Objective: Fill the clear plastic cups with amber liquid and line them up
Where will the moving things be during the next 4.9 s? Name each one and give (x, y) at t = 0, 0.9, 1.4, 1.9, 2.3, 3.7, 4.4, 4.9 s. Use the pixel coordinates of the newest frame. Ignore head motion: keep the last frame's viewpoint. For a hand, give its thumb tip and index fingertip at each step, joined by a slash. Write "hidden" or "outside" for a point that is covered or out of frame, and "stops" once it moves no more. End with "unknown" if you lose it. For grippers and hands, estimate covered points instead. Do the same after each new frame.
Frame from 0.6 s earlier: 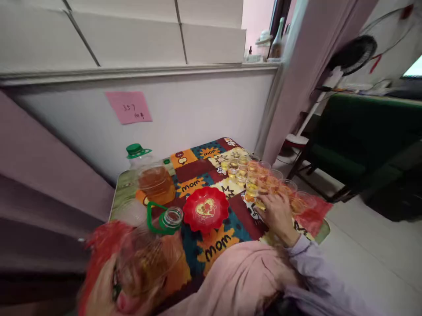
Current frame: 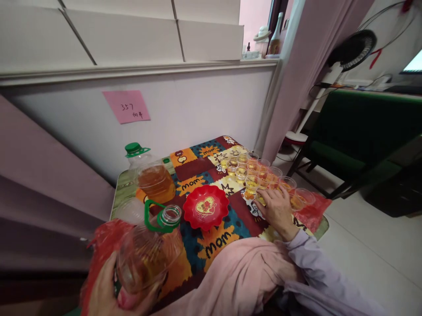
clear bottle with pink label and green handle: (145, 256) (148, 254) (149, 254) (150, 254) (157, 258) (138, 277) (144, 277) (149, 260)
clear plastic cup: hidden hidden hidden hidden hidden (153, 202) (151, 199) (207, 203)
right hand: (256, 197)/(256, 193) (249, 185)/(249, 190) (268, 202)/(267, 199) (265, 201)/(262, 202) (245, 208)/(245, 201) (160, 209)/(159, 210) (156, 204)/(159, 204) (208, 207)/(210, 209)

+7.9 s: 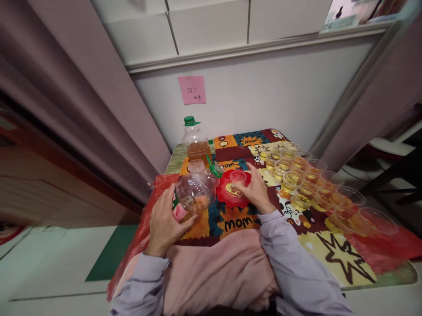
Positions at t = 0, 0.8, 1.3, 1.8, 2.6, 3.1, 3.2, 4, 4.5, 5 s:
clear bottle with pink label and green handle: (194, 191) (196, 194) (190, 203) (191, 201) (185, 200) (185, 199) (184, 201) (186, 198) stops
left hand: (194, 212)/(175, 184) (195, 215)/(176, 187) (148, 210)/(149, 202) unknown
right hand: (233, 182)/(245, 164) (226, 186)/(233, 170) (217, 192)/(217, 183) (216, 191)/(215, 181) (222, 184)/(215, 175) (221, 183)/(212, 178) (220, 182)/(212, 178) (223, 182)/(214, 181) stops

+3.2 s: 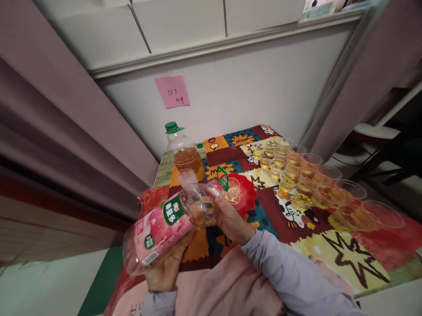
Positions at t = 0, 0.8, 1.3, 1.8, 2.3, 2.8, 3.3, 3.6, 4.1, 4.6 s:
clear bottle with pink label and green handle: (175, 221) (179, 217) (179, 217) (180, 215) stops

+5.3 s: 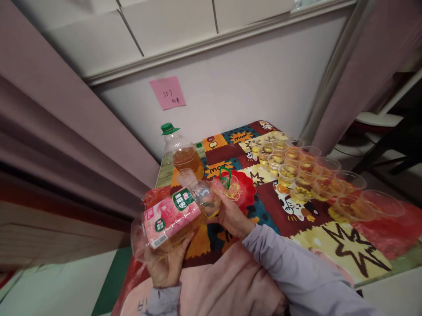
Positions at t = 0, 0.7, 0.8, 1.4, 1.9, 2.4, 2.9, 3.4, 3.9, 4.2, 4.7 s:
clear bottle with pink label and green handle: (181, 212) (181, 213) (181, 213) (180, 213) (180, 214) (181, 214) (180, 214) (184, 217) (189, 211) (186, 215) (192, 215)
left hand: (143, 242)/(154, 218) (146, 240)/(155, 218) (145, 240)/(157, 218) (146, 239)/(157, 217) (146, 241)/(157, 218) (148, 240)/(157, 218) (151, 239)/(158, 218) unknown
right hand: (217, 189)/(204, 194) (216, 188)/(205, 192) (216, 188)/(206, 192) (216, 188)/(206, 191) (216, 188)/(206, 192) (217, 188)/(204, 192) (217, 189)/(206, 192) (212, 195)/(209, 191) (209, 200)/(208, 192) (212, 203)/(206, 196) (229, 178)/(232, 171)

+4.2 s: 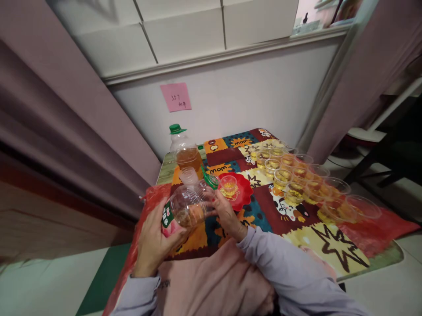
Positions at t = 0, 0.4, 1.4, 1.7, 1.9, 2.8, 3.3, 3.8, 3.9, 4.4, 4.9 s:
clear bottle with pink label and green handle: (187, 208) (191, 209) (189, 208) (187, 206) (186, 207) (187, 208) (183, 214) (180, 223) (182, 223) stops
clear plastic cup: (229, 187) (229, 187) (247, 183) (302, 196) (313, 199) (310, 205) hidden hidden hidden hidden hidden
left hand: (181, 224)/(167, 199) (188, 225)/(170, 198) (186, 223)/(168, 198) (184, 220)/(169, 196) (185, 220)/(170, 196) (184, 222)/(167, 198) (186, 239)/(161, 206) (185, 251)/(156, 214) (186, 251)/(156, 215) stops
right hand: (211, 198)/(206, 192) (228, 176)/(231, 171) (245, 188)/(243, 166) (295, 207)/(291, 177) (306, 213)/(303, 184) (304, 212)/(309, 188) (241, 194)/(238, 185) (191, 183)/(185, 178) (190, 182)/(187, 181) (191, 181)/(192, 183) (190, 182)/(192, 183)

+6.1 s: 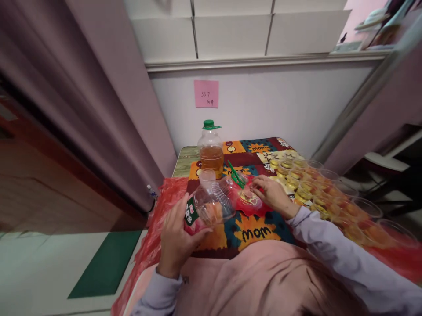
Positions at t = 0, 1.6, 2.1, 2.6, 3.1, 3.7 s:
left hand: (211, 229)/(188, 195) (167, 211)/(170, 207) (180, 217)/(179, 209) (185, 219)/(184, 208) (183, 226)/(182, 213) (178, 226)/(176, 215)
right hand: (252, 187)/(251, 190) (241, 194)/(235, 184) (242, 190)/(234, 183) unknown

